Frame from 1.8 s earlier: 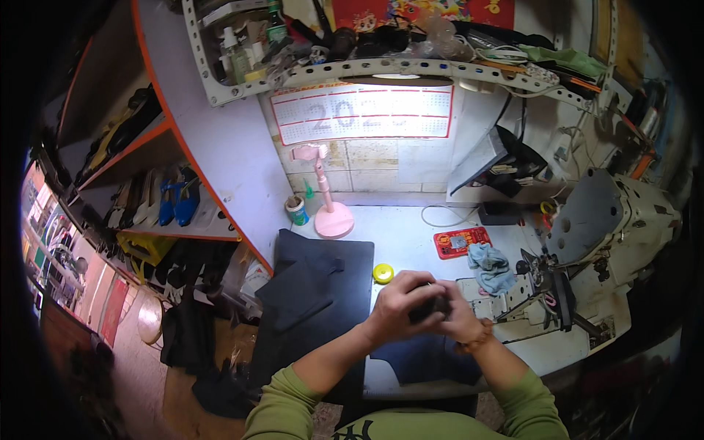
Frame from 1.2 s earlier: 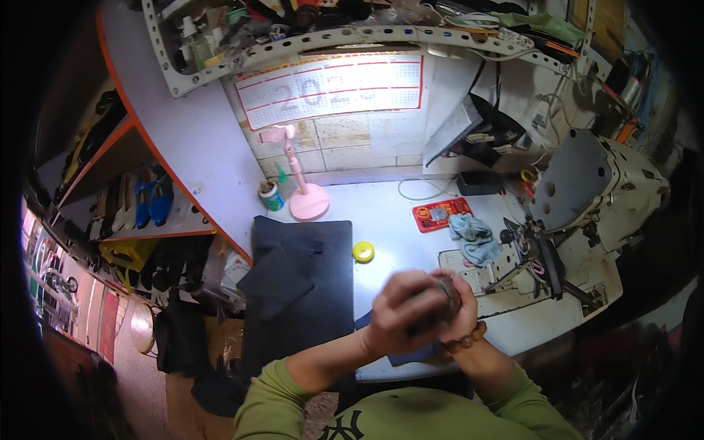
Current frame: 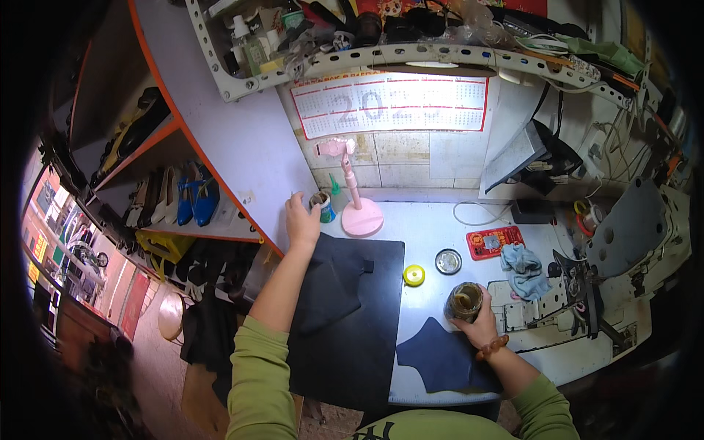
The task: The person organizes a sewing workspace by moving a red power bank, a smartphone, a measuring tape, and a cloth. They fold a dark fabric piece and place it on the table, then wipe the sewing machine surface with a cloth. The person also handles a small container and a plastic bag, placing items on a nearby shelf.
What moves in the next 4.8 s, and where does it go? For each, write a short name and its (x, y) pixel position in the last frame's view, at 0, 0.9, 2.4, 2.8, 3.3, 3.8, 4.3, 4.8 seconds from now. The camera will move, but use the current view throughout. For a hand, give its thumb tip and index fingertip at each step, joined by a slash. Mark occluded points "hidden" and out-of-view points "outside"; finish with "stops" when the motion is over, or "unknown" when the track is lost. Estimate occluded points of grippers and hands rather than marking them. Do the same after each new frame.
left hand: (320, 208)/(305, 195) (311, 191)/(311, 188) (345, 373)/(334, 356) (356, 371)/(340, 348) (364, 383)/(349, 356) (369, 381)/(353, 354) (366, 376)/(352, 351) (367, 373)/(351, 350)
right hand: (451, 320)/(479, 284) (449, 323)/(479, 286) (517, 368)/(525, 355) (513, 369)/(521, 352) (503, 383)/(504, 360) stops

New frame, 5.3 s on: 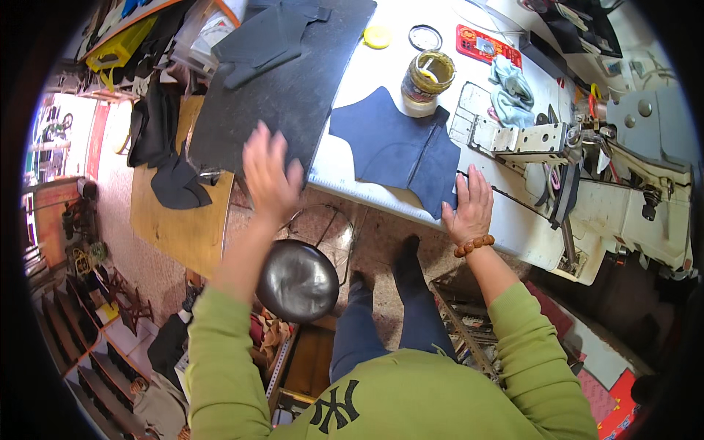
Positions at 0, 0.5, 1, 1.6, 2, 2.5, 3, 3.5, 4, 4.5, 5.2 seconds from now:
black round stool: (297, 282) (295, 278) (373, 275) (453, 280) (472, 282) (452, 288) stops
wooden folding table: (181, 203) (181, 203) (181, 203) (181, 203) (181, 203) (181, 203) (181, 203) (181, 203) (181, 203) (177, 169) (172, 162)
left hand: (304, 170)/(292, 146) (326, 248)/(312, 243) (429, 287)/(427, 281) (432, 300)/(406, 281) (447, 283)/(439, 275) (293, 262)/(283, 255) (240, 198)/(226, 181) (241, 195)/(228, 175) (243, 193)/(227, 175) (137, 233)/(144, 234) (130, 228)/(137, 224)
right hand: (445, 204)/(460, 175) (446, 205)/(461, 176) (446, 205)/(461, 175) (449, 204)/(464, 174) (453, 203)/(467, 175) (452, 207)/(465, 178) (462, 215)/(479, 187) (475, 220)/(494, 194) (388, 254)/(400, 255) (246, 179)/(263, 175) (215, 167)/(229, 179)

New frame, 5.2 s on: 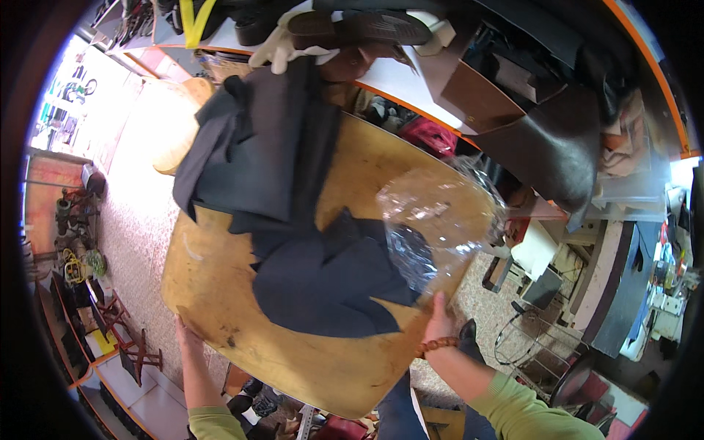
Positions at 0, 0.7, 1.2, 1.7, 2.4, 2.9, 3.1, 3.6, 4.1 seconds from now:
wooden folding table: (324, 253) (305, 237) (283, 229) (292, 241) stops
small brownish plastic container: hidden hidden hidden (483, 233) (483, 233) (483, 233) (483, 233) (487, 240) (432, 232)
left hand: (177, 311)/(189, 304) (214, 326)/(218, 319) (187, 305)/(192, 301) outside/(361, 428) outside (446, 294)/(443, 278) (453, 288)/(452, 271) (452, 317)/(457, 302) (460, 321)/(463, 305)
right hand: (439, 290)/(433, 301) (411, 253)/(405, 260) (378, 248)/(372, 263) (440, 409)/(434, 388) outside (497, 268)/(506, 263) (500, 249)/(506, 247) (491, 251)/(501, 240) (440, 235)/(442, 229)

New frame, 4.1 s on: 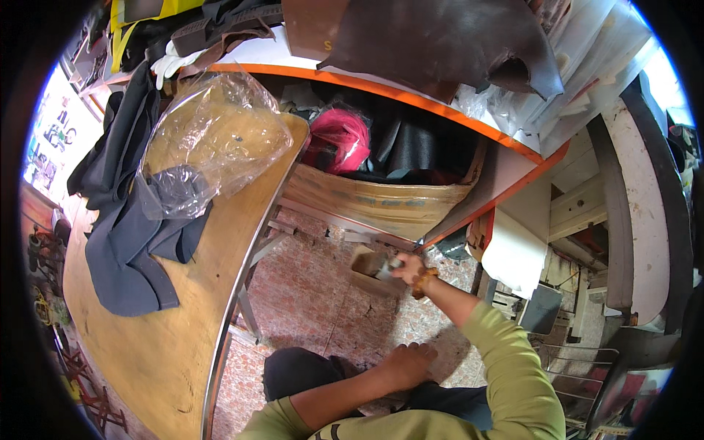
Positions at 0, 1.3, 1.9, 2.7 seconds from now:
small brownish plastic container: (376, 271) (349, 242) stops
large white plastic jug: (517, 242) hidden (511, 312) (505, 307)
left hand: (429, 376)/(430, 355) (463, 235)/(444, 227) (448, 322)/(441, 303) (449, 248)/(450, 242)
right hand: (390, 274)/(392, 266) (531, 269)/(529, 265) (519, 302)/(518, 290) (527, 277)/(528, 272)

